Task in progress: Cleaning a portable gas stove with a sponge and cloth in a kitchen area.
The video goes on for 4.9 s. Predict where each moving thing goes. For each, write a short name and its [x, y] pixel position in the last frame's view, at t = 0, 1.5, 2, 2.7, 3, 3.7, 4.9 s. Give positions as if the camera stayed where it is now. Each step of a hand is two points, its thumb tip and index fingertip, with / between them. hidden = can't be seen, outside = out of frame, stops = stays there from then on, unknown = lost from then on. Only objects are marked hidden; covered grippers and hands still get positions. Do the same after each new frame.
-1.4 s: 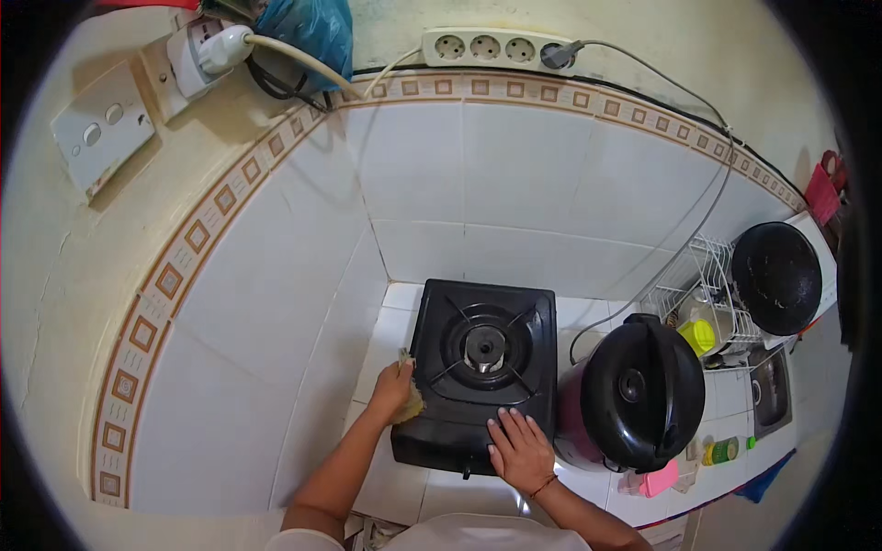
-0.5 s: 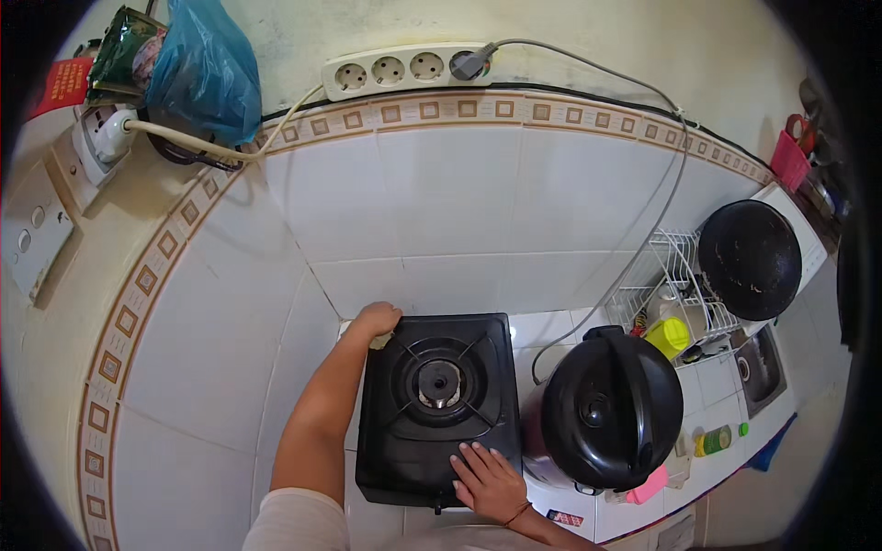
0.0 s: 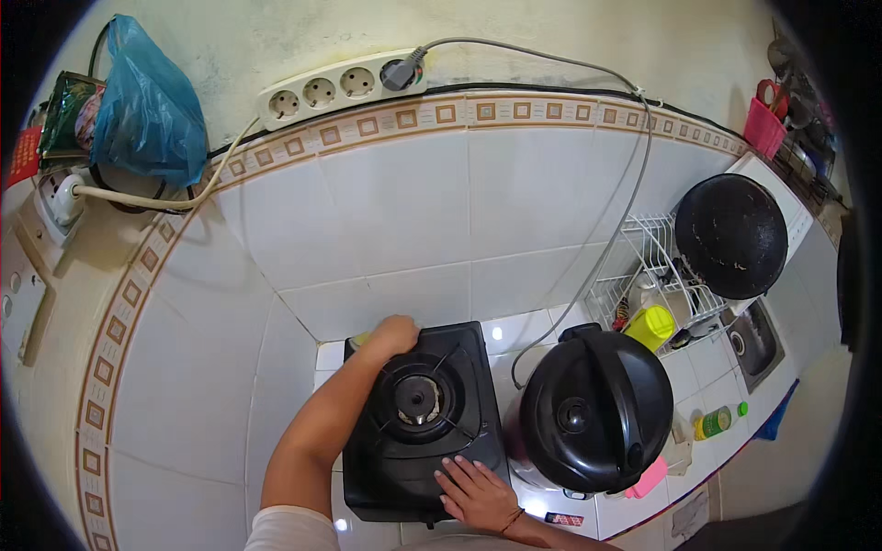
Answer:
yellowish-green cleaning cloth: [361, 339] [354, 422] [437, 482] [448, 399] [448, 404] [467, 505] outside
black stove pan support: [416, 395] [416, 395] [416, 395] [416, 395] [416, 395] [389, 497] outside
left hand: [419, 326]/[406, 332] [341, 429]/[345, 432] [426, 496]/[453, 484] [367, 453]/[373, 443] [343, 425]/[359, 423] [355, 542]/[378, 522] outside
right hand: [445, 496]/[441, 474] [450, 485]/[444, 464] [444, 509]/[433, 483] [441, 416]/[457, 399] [449, 402]/[457, 394] [455, 538]/[452, 534] outside

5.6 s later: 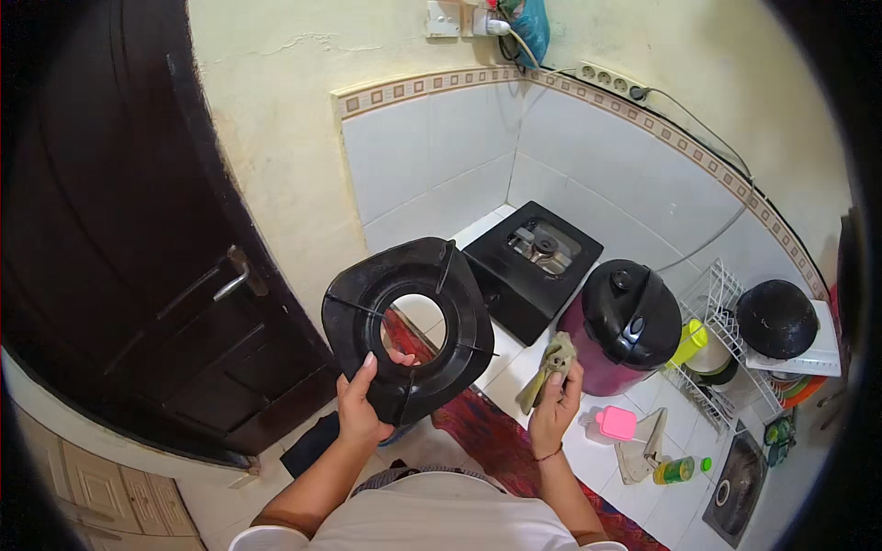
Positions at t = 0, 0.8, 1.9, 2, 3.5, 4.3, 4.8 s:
yellowish-green cleaning cloth: [550, 368] [385, 359] [389, 338] [389, 339] [417, 335] [388, 349] [408, 340]
black stove pan support: [411, 329] [363, 296] [349, 284] [347, 285] [372, 319] [355, 302] [363, 311]
left hand: [370, 355]/[391, 346] [358, 345]/[360, 318] [325, 340]/[337, 310] [326, 340]/[339, 310] [338, 316]/[370, 317] [331, 345]/[343, 323] [332, 350]/[350, 326]
right hand: [550, 374]/[546, 360] [399, 348]/[403, 329] [390, 362]/[379, 334] [400, 354]/[389, 327] [417, 353]/[423, 334] [399, 372]/[390, 345] [413, 369]/[398, 339]

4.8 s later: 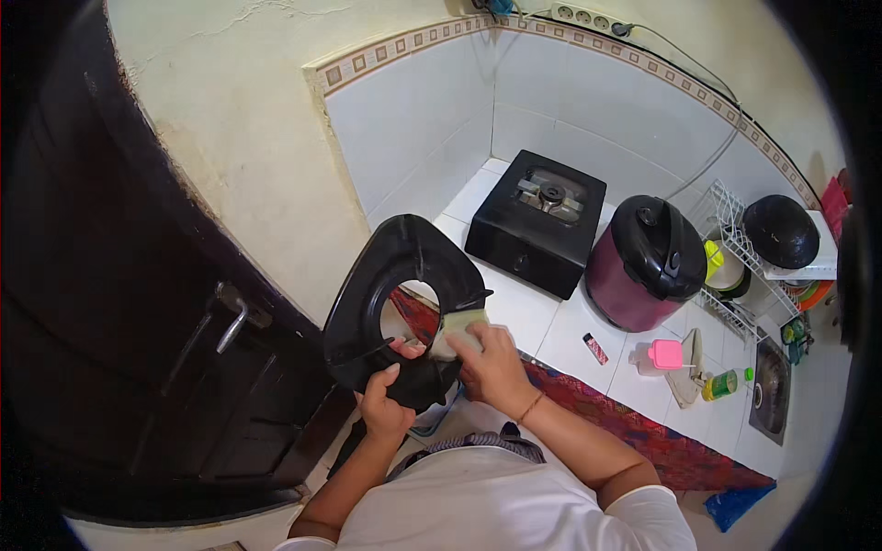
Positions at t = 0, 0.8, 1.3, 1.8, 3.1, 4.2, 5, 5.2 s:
yellowish-green cleaning cloth: [459, 331] [459, 329] [463, 363] [503, 333] [452, 353] [434, 382] [463, 366] [478, 317]
black stove pan support: [408, 315] [389, 309] [384, 314] [395, 328] [410, 314] [358, 294] [414, 319] [420, 323]
left hand: [386, 370]/[395, 336] [362, 357]/[376, 334] [362, 362]/[371, 338] [364, 366]/[379, 346] [380, 373]/[393, 321] [357, 344]/[350, 297] [389, 379]/[398, 321] [392, 381]/[404, 324]
right hand: [472, 359]/[450, 333] [470, 356]/[458, 326] [479, 383]/[465, 357] [514, 362]/[509, 339] [463, 377]/[448, 354] [449, 397]/[440, 373] [465, 381]/[450, 360] [472, 357]/[457, 336]

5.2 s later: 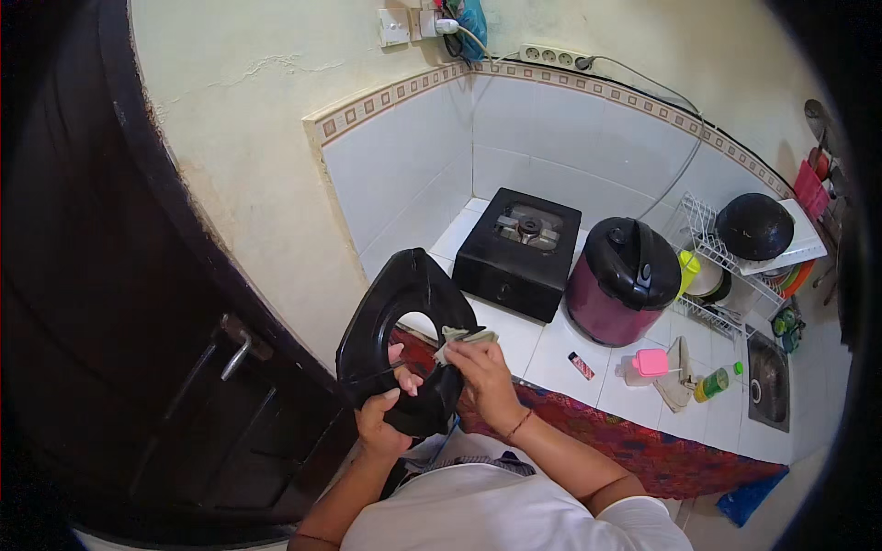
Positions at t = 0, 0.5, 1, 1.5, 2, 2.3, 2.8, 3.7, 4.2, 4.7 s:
yellowish-green cleaning cloth: [464, 340] [464, 357] [474, 376] [460, 401] [479, 407] [457, 352] [490, 328] [517, 415] [415, 353] [521, 315]
black stove pan support: [411, 344] [425, 367] [421, 384] [428, 404] [431, 409] [440, 409] [434, 403] [443, 408] [477, 414] [475, 412]
left hand: [388, 396]/[396, 346] [384, 386]/[406, 358] [379, 392]/[406, 374] [394, 415]/[419, 397] [392, 415]/[417, 401] [400, 416]/[429, 399] [388, 418]/[418, 396] [401, 398]/[418, 406] [449, 416]/[451, 402] [445, 423]/[449, 413]
right hand: [461, 377]/[446, 357] [478, 376]/[472, 349] [478, 361]/[478, 368] [483, 408]/[465, 402] [498, 412]/[486, 402] [468, 383]/[462, 361] [498, 315]/[491, 319] [513, 405]/[509, 398] [433, 375]/[424, 338] [523, 309]/[516, 296]

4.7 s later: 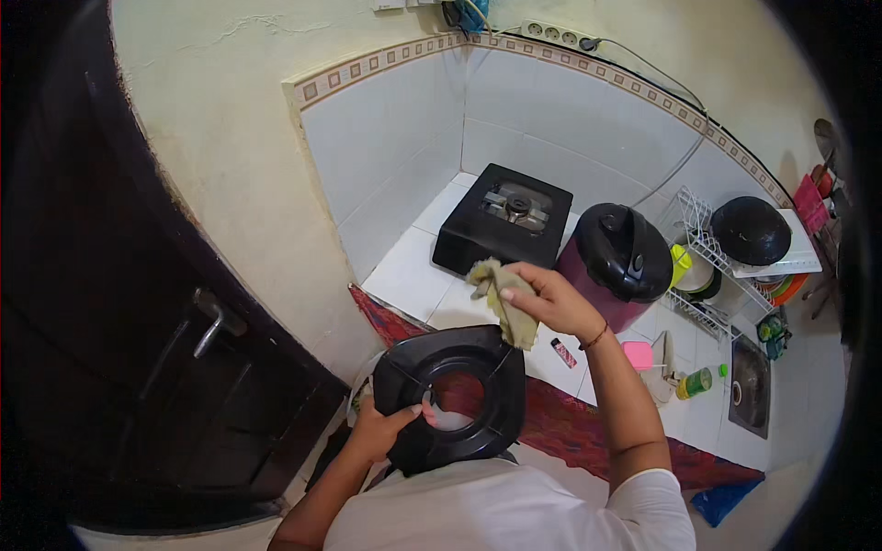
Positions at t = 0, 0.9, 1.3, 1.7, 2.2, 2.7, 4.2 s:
yellowish-green cleaning cloth: [504, 299] [590, 319] [540, 361] [585, 318] [564, 309] [568, 311] [508, 330]
black stove pan support: [452, 398] [509, 317] [504, 295] [515, 313] [499, 268] [480, 257] [482, 265]
left hand: [421, 409]/[426, 398] [476, 345]/[483, 338] [490, 343]/[490, 331] [441, 314]/[473, 304] [439, 291]/[473, 278] [423, 292]/[452, 269] [417, 285]/[454, 272]
right hand: [508, 293]/[500, 279] [605, 313]/[586, 302] [548, 344]/[534, 335] [582, 298]/[569, 295] [581, 292]/[562, 285] [555, 326]/[560, 298] [522, 350]/[514, 325]

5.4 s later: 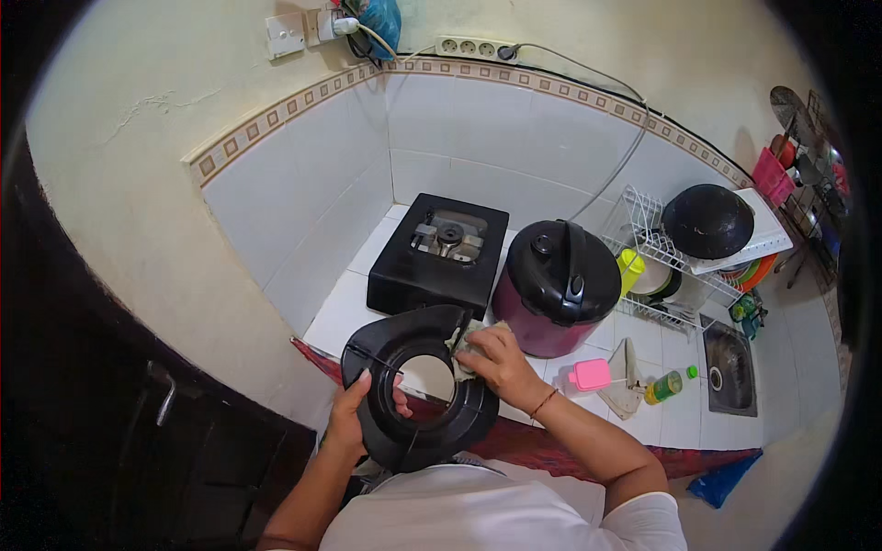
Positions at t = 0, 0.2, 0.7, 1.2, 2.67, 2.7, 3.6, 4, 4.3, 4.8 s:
yellowish-green cleaning cloth: [466, 350] [466, 389] [464, 382] [461, 380] [443, 344] [428, 351] [457, 360] [448, 373] [439, 375] [417, 406]
black stove pan support: [422, 388] [399, 381] [398, 375] [400, 374] [444, 416] [442, 416] [444, 406] [444, 401] [438, 399] [441, 391]
left hand: [364, 370]/[393, 376] [344, 370]/[375, 375] [343, 369]/[373, 370] [351, 372]/[379, 371] [419, 430]/[434, 408] [418, 431]/[433, 409] [415, 422]/[429, 412] [416, 418]/[426, 411] [411, 413]/[418, 409] [396, 387]/[412, 392]
right hand: [478, 369]/[459, 354] [491, 399]/[466, 389] [491, 389]/[468, 377] [486, 390]/[465, 376] [469, 367]/[449, 340] [458, 377]/[432, 353] [466, 392]/[453, 364] [464, 392]/[451, 365] [455, 396]/[437, 374] [437, 429]/[418, 412]

